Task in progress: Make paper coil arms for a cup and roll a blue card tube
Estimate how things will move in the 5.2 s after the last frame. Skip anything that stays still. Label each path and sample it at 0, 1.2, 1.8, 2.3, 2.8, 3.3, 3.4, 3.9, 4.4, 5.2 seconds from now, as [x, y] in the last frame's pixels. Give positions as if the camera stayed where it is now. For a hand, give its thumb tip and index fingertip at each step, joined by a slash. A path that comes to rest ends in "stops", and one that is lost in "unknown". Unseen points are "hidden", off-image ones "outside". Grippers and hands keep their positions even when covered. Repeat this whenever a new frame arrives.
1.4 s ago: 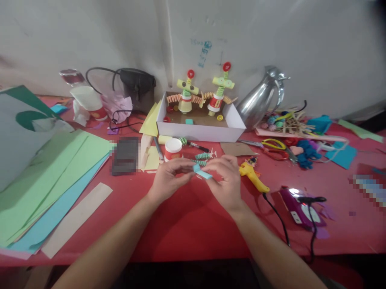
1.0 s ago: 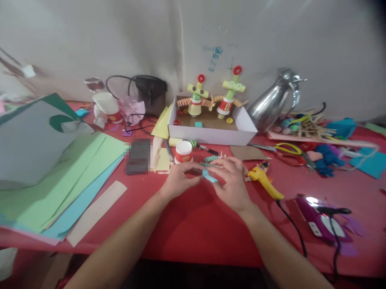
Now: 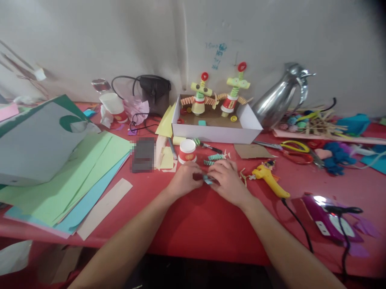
folded light blue paper strip: [207, 179] [210, 166] [208, 168] [210, 173] [209, 170] [211, 172] [211, 172] [210, 171] [211, 165] [206, 173]
left hand: [202, 180]/[207, 179] [209, 172]/[210, 165] [203, 165]/[201, 166] [208, 171]/[205, 171] [209, 173]/[208, 170] [208, 175]/[210, 172] [207, 176]/[211, 172] [208, 175]/[209, 169] [209, 171]/[207, 166] [209, 179]/[208, 172]
right hand: [210, 179]/[206, 179] [210, 172]/[205, 170] [222, 167]/[216, 167] [213, 172]/[208, 174] [213, 170]/[212, 172] [213, 173]/[212, 167] [213, 173]/[209, 167] [209, 173]/[206, 166] [212, 169]/[210, 168] [212, 174]/[206, 174]

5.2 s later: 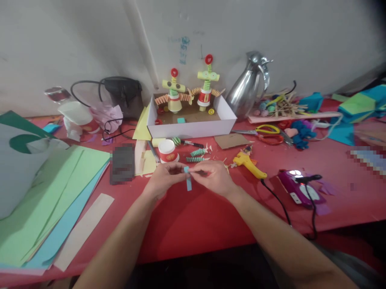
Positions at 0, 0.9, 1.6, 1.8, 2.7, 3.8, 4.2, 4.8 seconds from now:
folded light blue paper strip: [187, 173] [189, 175] [186, 169] [188, 165] [190, 166] [189, 176] [189, 176] [187, 172]
left hand: [191, 178]/[190, 170] [189, 172]/[189, 171] [186, 168]/[186, 166] [186, 168]/[187, 164] [189, 169]/[191, 163] [187, 177]/[190, 174] stops
right hand: [193, 172]/[186, 173] [192, 169]/[188, 171] [191, 171]/[187, 170] [191, 168]/[190, 168] [192, 169]/[191, 166] [194, 178]/[192, 176] [192, 177]/[189, 180] [191, 176]/[189, 172]

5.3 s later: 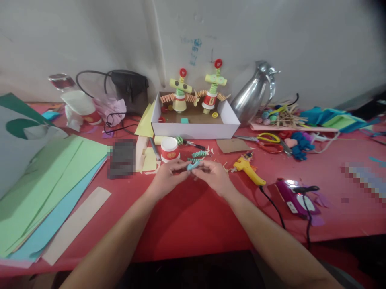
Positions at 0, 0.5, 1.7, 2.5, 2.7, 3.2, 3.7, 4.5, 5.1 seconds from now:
folded light blue paper strip: [191, 166] [190, 165] [190, 166] [190, 170] [191, 175] [191, 175] [192, 165] [189, 168] [191, 168]
left hand: [190, 172]/[195, 165] [188, 167]/[187, 159] [190, 171]/[190, 167] [185, 174]/[191, 165] [185, 177]/[192, 172] [185, 179]/[190, 173] [192, 170]/[190, 163] [187, 165]/[185, 166] [192, 172]/[192, 167]
right hand: [192, 171]/[190, 169] [191, 166]/[190, 169] [193, 169]/[191, 169] [194, 171]/[193, 161] [194, 175]/[191, 175] [194, 177]/[191, 178] [193, 171]/[192, 169] [197, 169]/[190, 168] [193, 171]/[193, 171]

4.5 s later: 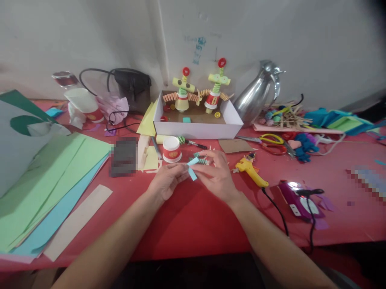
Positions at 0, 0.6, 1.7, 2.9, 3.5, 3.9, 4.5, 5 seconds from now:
left hand: [189, 165]/[187, 165] [194, 171]/[194, 166] [189, 177]/[196, 173] [194, 171]/[192, 158] [192, 168]/[192, 159] [192, 168]/[192, 164] [194, 172]/[193, 164] [195, 173]/[195, 162]

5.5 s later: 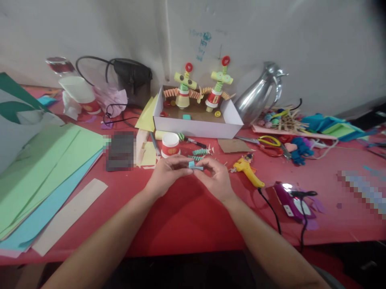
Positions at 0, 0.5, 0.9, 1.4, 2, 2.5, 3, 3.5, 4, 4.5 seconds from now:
left hand: [194, 171]/[195, 161] [191, 169]/[192, 159] [191, 166]/[190, 157] [188, 166]/[187, 162] [190, 168]/[189, 162] [191, 169]/[191, 161] [194, 170]/[192, 160] [190, 172]/[194, 162] [189, 174]/[193, 171] [188, 171]/[194, 167]
right hand: [195, 170]/[196, 168] [193, 168]/[193, 164] [194, 164]/[194, 161] [197, 167]/[192, 163] [193, 168]/[191, 168] [193, 168]/[196, 167] [194, 167]/[198, 165] [195, 172]/[197, 163] [192, 174]/[187, 174] [193, 172]/[189, 171]

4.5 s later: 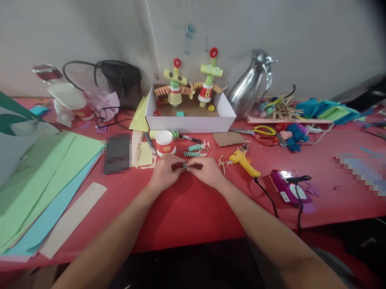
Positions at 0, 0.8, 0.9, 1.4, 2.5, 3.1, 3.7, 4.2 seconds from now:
left hand: [183, 167]/[188, 162] [181, 162]/[181, 157] [182, 162]/[182, 158] [185, 166]/[185, 158] [186, 169]/[189, 160] [181, 164]/[189, 157] [179, 174]/[183, 162] [138, 179]/[143, 181]

